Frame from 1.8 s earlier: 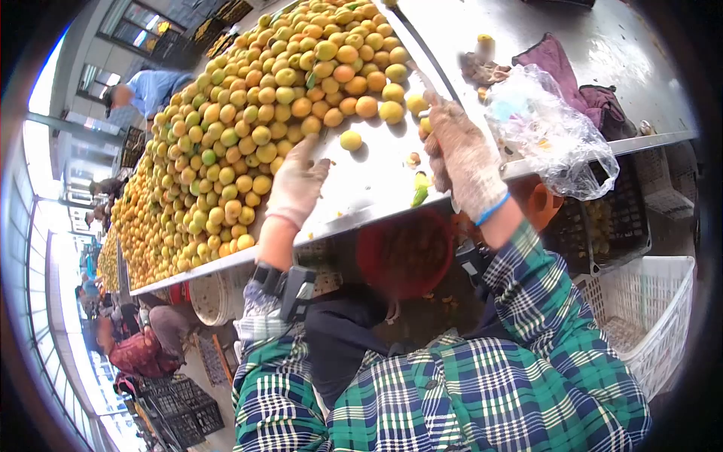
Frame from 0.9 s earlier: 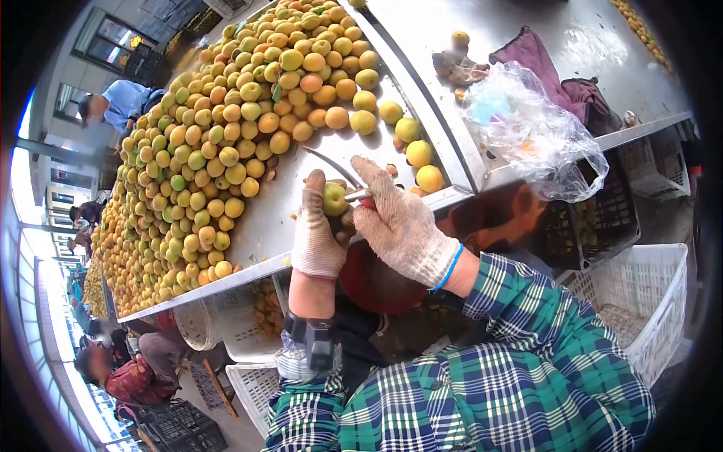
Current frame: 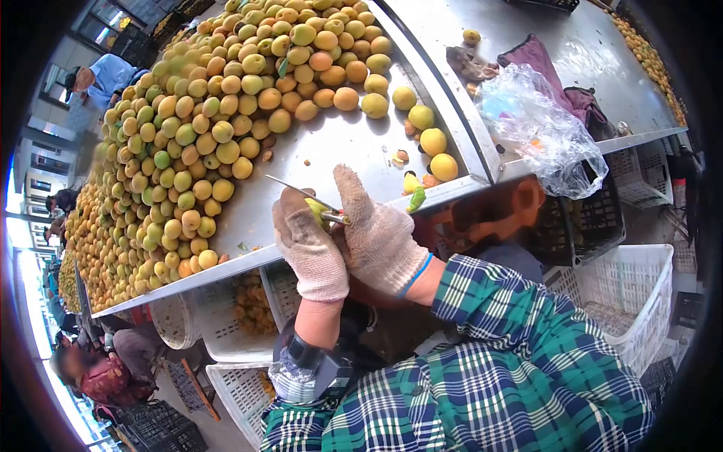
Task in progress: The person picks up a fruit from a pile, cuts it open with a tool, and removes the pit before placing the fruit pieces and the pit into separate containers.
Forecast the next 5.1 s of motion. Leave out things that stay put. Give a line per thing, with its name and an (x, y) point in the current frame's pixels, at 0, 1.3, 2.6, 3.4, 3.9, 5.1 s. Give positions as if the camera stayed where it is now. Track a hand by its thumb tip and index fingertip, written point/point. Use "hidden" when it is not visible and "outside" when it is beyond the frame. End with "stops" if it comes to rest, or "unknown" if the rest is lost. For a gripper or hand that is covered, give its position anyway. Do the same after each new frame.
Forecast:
red-handled curved pitting knife: (338, 217) (344, 209) (337, 221) (387, 222) (370, 222) (374, 215)
yellow-green apricot: (317, 212) (304, 195) (299, 199) (366, 215) (358, 206) (353, 208)
left hand: (289, 200)/(313, 203) (269, 190)/(308, 178) (279, 186)/(306, 183) (393, 209)/(374, 200) (385, 200)/(364, 193) (321, 190)/(362, 200)
right hand: (334, 229)/(346, 169) (335, 225)/(349, 172) (334, 231)/(338, 179) (377, 234)/(373, 224) (380, 216)/(377, 200) (385, 222)/(378, 204)

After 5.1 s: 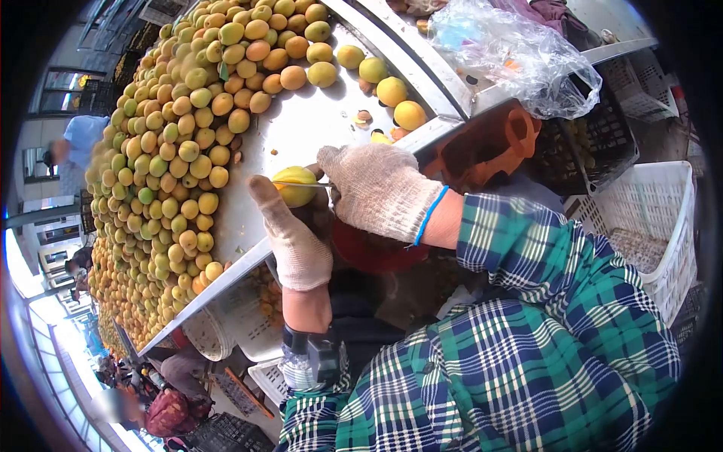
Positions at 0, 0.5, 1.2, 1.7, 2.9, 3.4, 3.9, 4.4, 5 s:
red-handled curved pitting knife: (329, 184) (334, 189) (338, 198) (339, 207) (391, 134) (366, 164) (366, 165) (390, 148) (373, 156)
yellow-green apricot: (295, 186) (305, 191) (314, 193) (322, 204) (318, 191) (327, 205) (320, 188) (357, 172) (330, 180)
left hand: (249, 182)/(313, 172) (272, 182)/(309, 164) (330, 168)/(326, 166) (351, 195)/(321, 177) (352, 197)/(310, 175) (372, 200)/(334, 177) (345, 178)/(325, 164) (374, 167)/(359, 150) (320, 173)/(331, 165)
right hand: (342, 188)/(332, 171) (356, 201)/(345, 195) (351, 206)/(351, 199) (350, 212)/(354, 204) (375, 179)/(369, 160) (321, 188)/(340, 208) (333, 165)/(337, 180) (360, 191)/(361, 191) (331, 175)/(336, 176)

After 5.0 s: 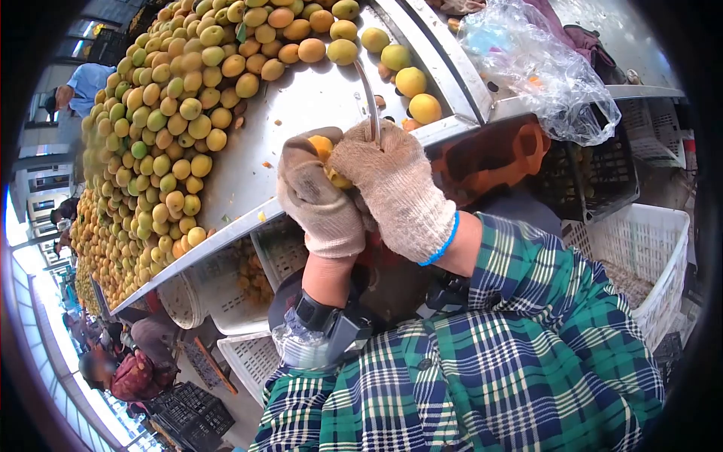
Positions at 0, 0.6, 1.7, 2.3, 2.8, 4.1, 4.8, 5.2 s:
red-handled curved pitting knife: (376, 141) (386, 147) (371, 128) (380, 163) (378, 173) (377, 158) (367, 144) (360, 151)
yellow-green apricot: (328, 158) (310, 156) (294, 161) (330, 154) (337, 147) (320, 151) (317, 163) (327, 168)
apricot pit with yellow flesh: hidden hidden hidden hidden hidden (324, 142) (318, 150) (317, 158)
left hand: (319, 149)/(331, 143) (239, 145)/(297, 121) (249, 152)/(293, 128) (329, 141)/(327, 125) (346, 146)/(335, 124) (317, 147)/(313, 134) (281, 146)/(319, 130) (305, 146)/(325, 135)
right hand: (329, 153)/(334, 155) (333, 170)/(333, 150) (335, 128)/(339, 155) (355, 128)/(345, 152) (363, 133)/(346, 154) (335, 153)/(345, 170) (334, 148)/(337, 163) (318, 152)/(338, 181)

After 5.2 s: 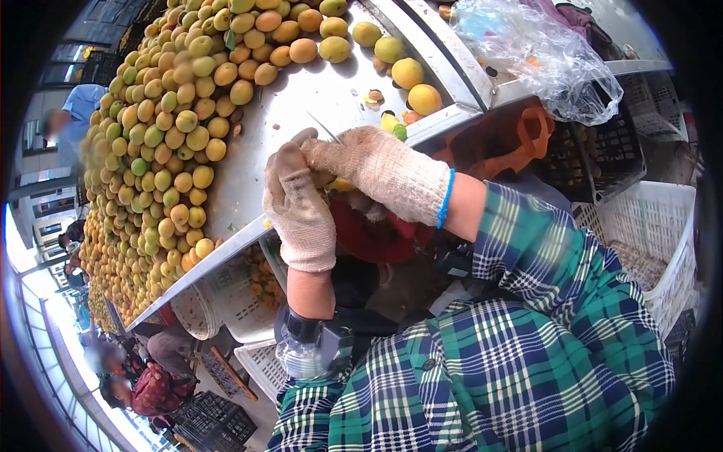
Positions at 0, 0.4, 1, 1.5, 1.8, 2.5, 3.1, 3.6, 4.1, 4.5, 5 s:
red-handled curved pitting knife: (348, 153) (333, 157) (339, 161) (375, 195) (360, 182) (359, 159) (447, 72) (466, 42) (467, 45) (460, 46) (469, 41)
yellow-green apricot: (316, 173) (310, 166) (262, 187) (188, 294) (223, 313) hidden hidden hidden hidden hidden hidden
yellow-green apricot: (334, 49) (334, 49) (334, 49) (334, 49) (334, 49) (334, 49) (334, 49) (334, 49) (334, 49) (334, 49) (357, 48)
yellow-green apricot: (366, 34) (366, 34) (366, 34) (366, 34) (366, 34) (366, 34) (366, 34) (359, 35) (363, 60) (381, 105) (381, 105)
apricot pit with yellow flesh: (305, 164) (304, 173) (303, 188) hidden hidden hidden hidden hidden hidden hidden hidden
left hand: (291, 153)/(313, 139) (288, 155)/(315, 152) (226, 176)/(255, 154) (168, 293)/(172, 273) (206, 319)/(213, 304) (402, 244)/(406, 227) (382, 149)/(375, 143) (349, 49)/(355, 21) (367, 67)/(367, 51) (347, 105)/(362, 79) (363, 60)/(349, 37)
right hand: (305, 158)/(330, 184) (310, 174)/(334, 179) (311, 178)/(302, 182) (357, 206)/(341, 190) (350, 205)/(338, 200) (332, 164)/(310, 161) (421, 42)/(406, 53) (447, 20)/(431, 32) (445, 19)/(434, 36) (437, 22)/(424, 38) (450, 16)/(434, 29)

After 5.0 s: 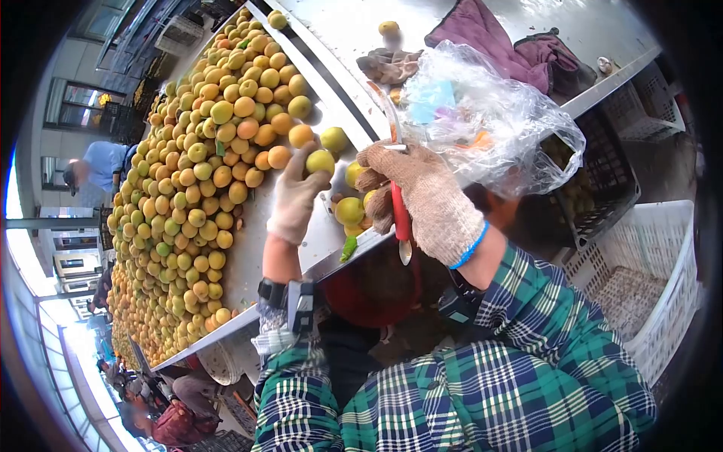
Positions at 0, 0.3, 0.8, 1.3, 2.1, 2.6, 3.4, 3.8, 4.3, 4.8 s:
red-handled curved pitting knife: (398, 169) (368, 185) (309, 253) (287, 260) (269, 263) (288, 280) (290, 301) (295, 297) (297, 300) (285, 301)
yellow-green apricot: (321, 164) (296, 213) (265, 270) (254, 285) (264, 288) (268, 298) (257, 313) (255, 291) (255, 304) (252, 312)
left hand: (328, 173)/(317, 145) (286, 236)/(292, 174) (253, 272)/(274, 244) (261, 297)/(244, 263) (240, 274)/(262, 256) (244, 281)/(273, 276) (240, 287)/(258, 289) (226, 281)/(257, 266) (226, 293)/(257, 277) (233, 307)/(247, 280)
right hand: (375, 152)/(367, 161) (341, 179)/(343, 189) (302, 268)/(296, 232) (276, 278)/(276, 272) (270, 277)/(263, 255) (298, 292)/(279, 256) (289, 328)/(286, 304) (287, 310)/(294, 263) (289, 310)/(287, 274) (280, 315)/(283, 275)

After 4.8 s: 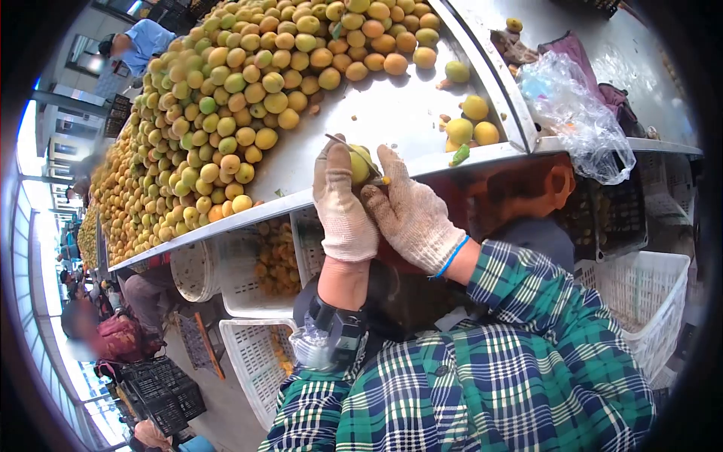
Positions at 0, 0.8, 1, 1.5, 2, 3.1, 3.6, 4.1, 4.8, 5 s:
red-handled curved pitting knife: (381, 179) (416, 295) (398, 316) (418, 325) (430, 336) (460, 339) (440, 330) (451, 343) (443, 380) (441, 354)
yellow-green apricot: (355, 165) (370, 284) (365, 298) (395, 310) (386, 343) (470, 350) (444, 351) (461, 378) (448, 393) (436, 364)
left hand: (331, 151)/(345, 140) (318, 299)/(382, 248) (297, 310)/(371, 249) (373, 314)/(369, 263) (400, 369)/(388, 293) (506, 362)/(468, 323) (487, 359)/(445, 329) (484, 401)/(467, 337) (478, 408)/(463, 366) (471, 381)/(442, 334)
right hand: (370, 192)/(389, 151) (406, 322)/(442, 245) (392, 340)/(422, 268) (414, 336)/(445, 279) (428, 354)/(452, 294) (444, 348)/(469, 320) (428, 365)/(428, 338) (446, 350)/(457, 311) (438, 395)/(430, 376) (428, 373)/(423, 354)

